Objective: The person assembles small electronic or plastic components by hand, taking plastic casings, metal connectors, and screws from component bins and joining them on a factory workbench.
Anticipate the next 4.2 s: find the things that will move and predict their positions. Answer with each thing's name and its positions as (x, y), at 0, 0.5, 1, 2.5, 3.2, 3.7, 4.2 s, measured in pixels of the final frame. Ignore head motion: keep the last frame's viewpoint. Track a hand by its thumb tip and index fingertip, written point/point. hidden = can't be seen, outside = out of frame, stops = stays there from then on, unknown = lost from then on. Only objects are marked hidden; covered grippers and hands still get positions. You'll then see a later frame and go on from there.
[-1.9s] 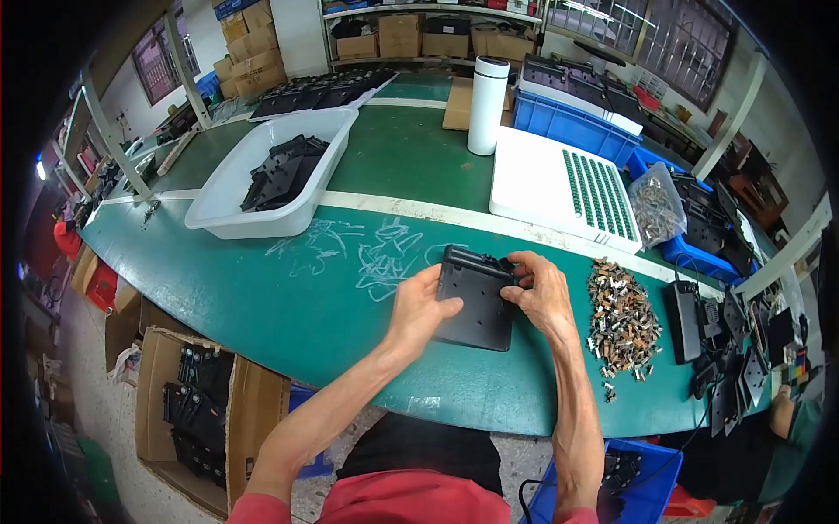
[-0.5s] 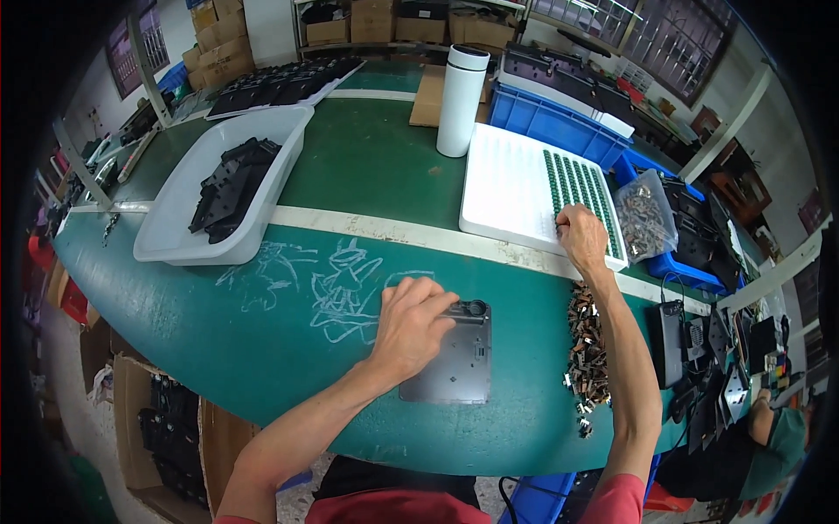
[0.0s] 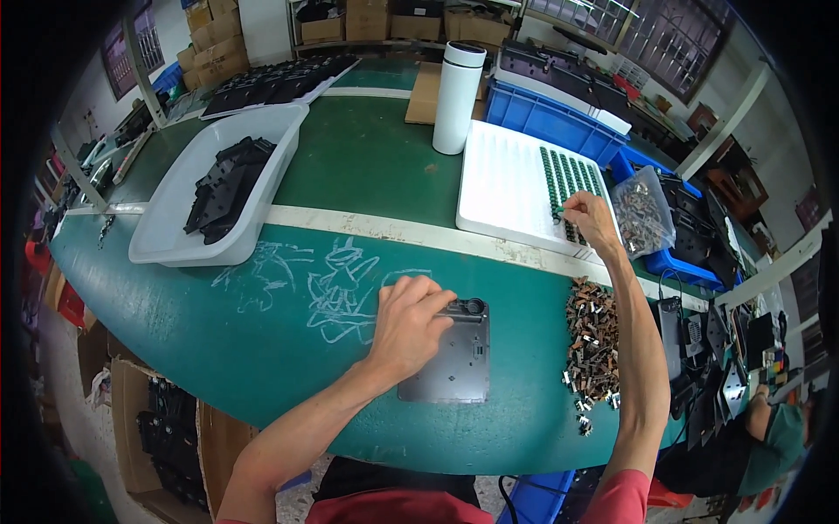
black plastic casing: (446, 350) (451, 362) (451, 370) stops
small round green circuit board: (561, 214) (523, 281) (491, 321) (482, 326) stops
left hand: (446, 325)/(452, 299) (451, 332)/(458, 311) (450, 340)/(456, 319) stops
right hand: (565, 215)/(566, 211) (527, 276)/(518, 268) (497, 318)/(491, 310) (495, 329)/(491, 317) stops

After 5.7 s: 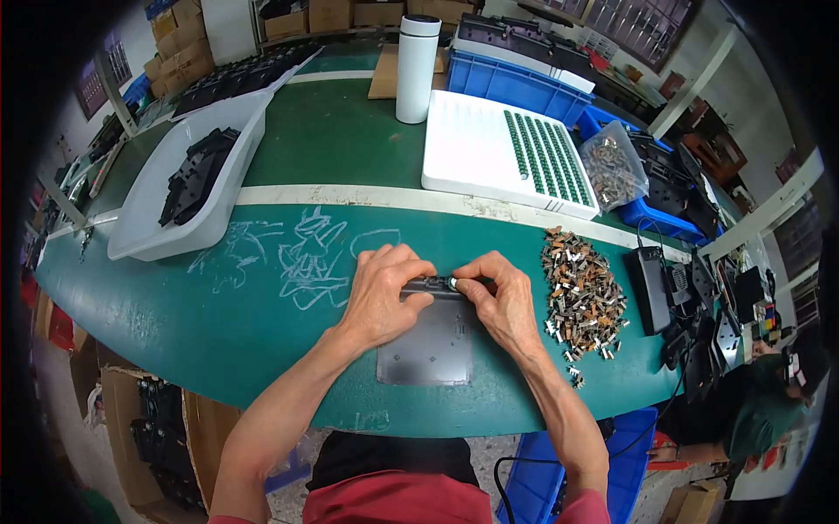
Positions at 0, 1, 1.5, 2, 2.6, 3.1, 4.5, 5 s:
right hand: (464, 281)/(462, 275) (550, 231)/(550, 228) (492, 292)/(484, 279) (491, 287)/(482, 276) (489, 288)/(480, 276) (471, 290)/(462, 273) (510, 290)/(505, 267) (497, 303)/(494, 290)

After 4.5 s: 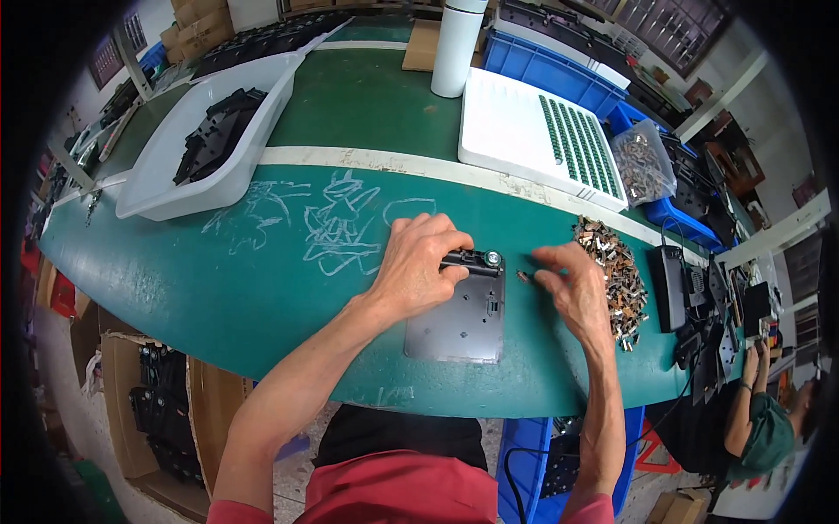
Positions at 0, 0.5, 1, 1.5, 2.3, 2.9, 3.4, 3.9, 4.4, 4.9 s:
black plastic casing: (456, 307) (458, 305) (458, 305) (459, 305) (459, 307) (460, 306) (461, 306) (456, 299) (426, 295) (430, 294)
small round green circuit board: (493, 258) (493, 258) (493, 258) (493, 258) (493, 258) (493, 258) (493, 258) (489, 250) (425, 348) (425, 364)
small copper and silver connector: (523, 276) (522, 279) (520, 294) (516, 301) (498, 303) (494, 305) (496, 307) (486, 302) (462, 293) (462, 293)
right hand: (542, 274)/(538, 250) (527, 285)/(526, 272) (526, 290)/(515, 280) (519, 313)/(516, 286) (500, 317)/(500, 292) (499, 320)/(501, 294) (501, 318)/(505, 296) (518, 308)/(519, 293) (511, 312)/(513, 296) (430, 382)/(426, 354)

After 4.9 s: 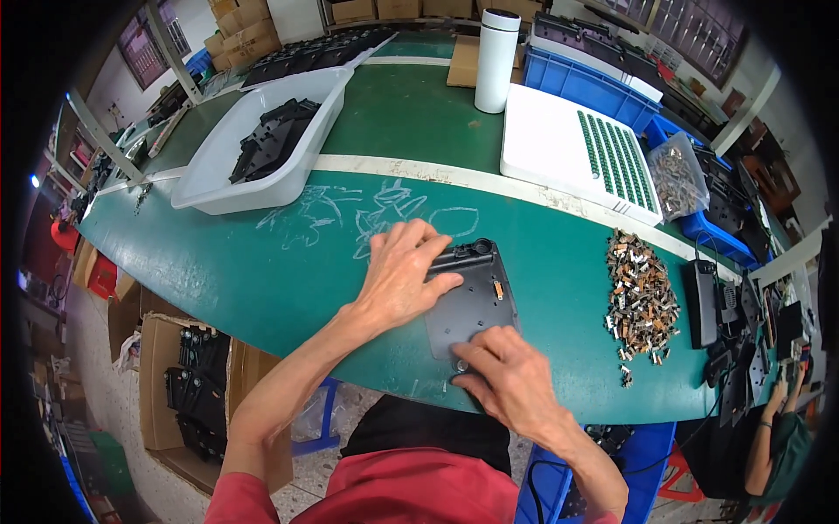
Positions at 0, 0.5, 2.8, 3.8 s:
black plastic casing: (469, 299) (474, 311) (480, 314) hidden
small round green circuit board: (460, 365) (500, 340) (509, 260) (504, 262)
left hand: (452, 280)/(446, 245) (469, 283)/(466, 257) (470, 286)/(473, 259) unknown
right hand: (463, 380)/(462, 353) (501, 350)/(493, 332) (513, 249)/(506, 244) (507, 251)/(501, 245)

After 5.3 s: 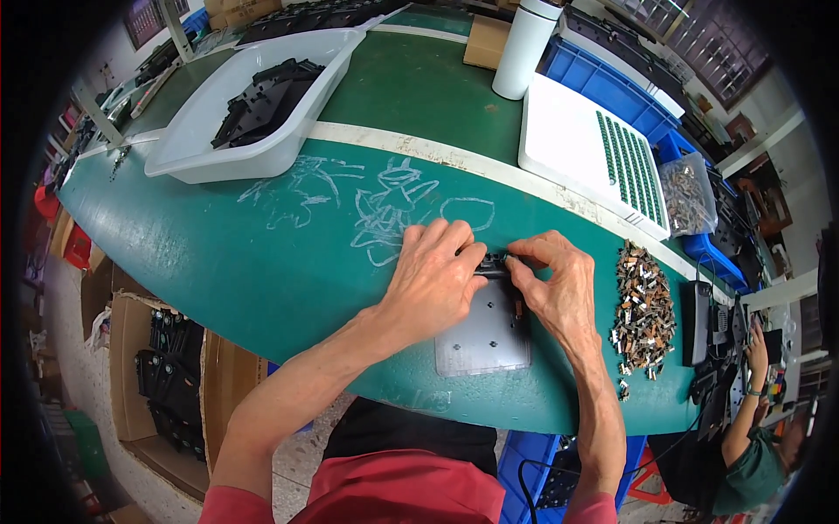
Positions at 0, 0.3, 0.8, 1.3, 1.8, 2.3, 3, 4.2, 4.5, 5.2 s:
black plastic casing: (481, 316) (479, 316) (480, 314) (480, 315) (480, 314) (447, 263) (393, 183) stops
small round green circuit board: (507, 259) (503, 260) (506, 260) (505, 259) (504, 258) (475, 209) (421, 145) stops
small copper and silver connector: (518, 308) (518, 308) (518, 308) (518, 308) (518, 308) (484, 263) (424, 180) stops
black plastic casing: hidden hidden hidden hidden hidden hidden hidden (211, 58) (487, 237) (522, 290)
left hand: (472, 285)/(479, 256) (471, 284)/(479, 256) (471, 285)/(478, 257) (471, 284)/(478, 256) (469, 282)/(474, 254) (437, 227)/(440, 204) (392, 155)/(392, 131) (172, 66)/(192, 67) (436, 200)/(454, 203) (503, 329)/(548, 252)
right hand: (514, 266)/(512, 250) (515, 264)/(512, 250) (522, 264)/(516, 250) (515, 263)/(514, 256) (521, 260)/(521, 245) (551, 253)/(547, 241) (547, 259)/(543, 249) (543, 250)/(540, 236) (554, 259)/(532, 226) (556, 264)/(543, 253)

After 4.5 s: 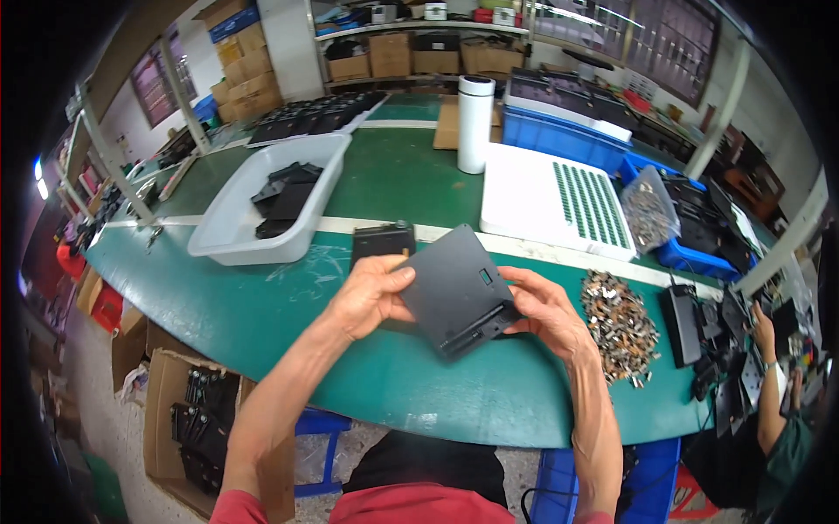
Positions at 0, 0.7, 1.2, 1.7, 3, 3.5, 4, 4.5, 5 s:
black plastic casing: (458, 291) (501, 331) (500, 284) (494, 324) (493, 341) (495, 349) stops
small round green circuit board: hidden hidden hidden hidden (573, 226) (551, 258) (533, 301) (529, 306) (527, 307)
left hand: (413, 268)/(431, 269) (483, 362)/(508, 293) (469, 303)/(475, 289) (473, 301)/(465, 258) (492, 316)/(507, 299) (492, 321)/(506, 303) unknown
right hand: (511, 298)/(498, 277) (524, 304)/(516, 298) (548, 285)/(526, 280) (523, 306)/(530, 316) (578, 227)/(577, 221) (555, 257)/(549, 246) (535, 304)/(532, 294) (531, 311)/(532, 301) (537, 312)/(530, 298)

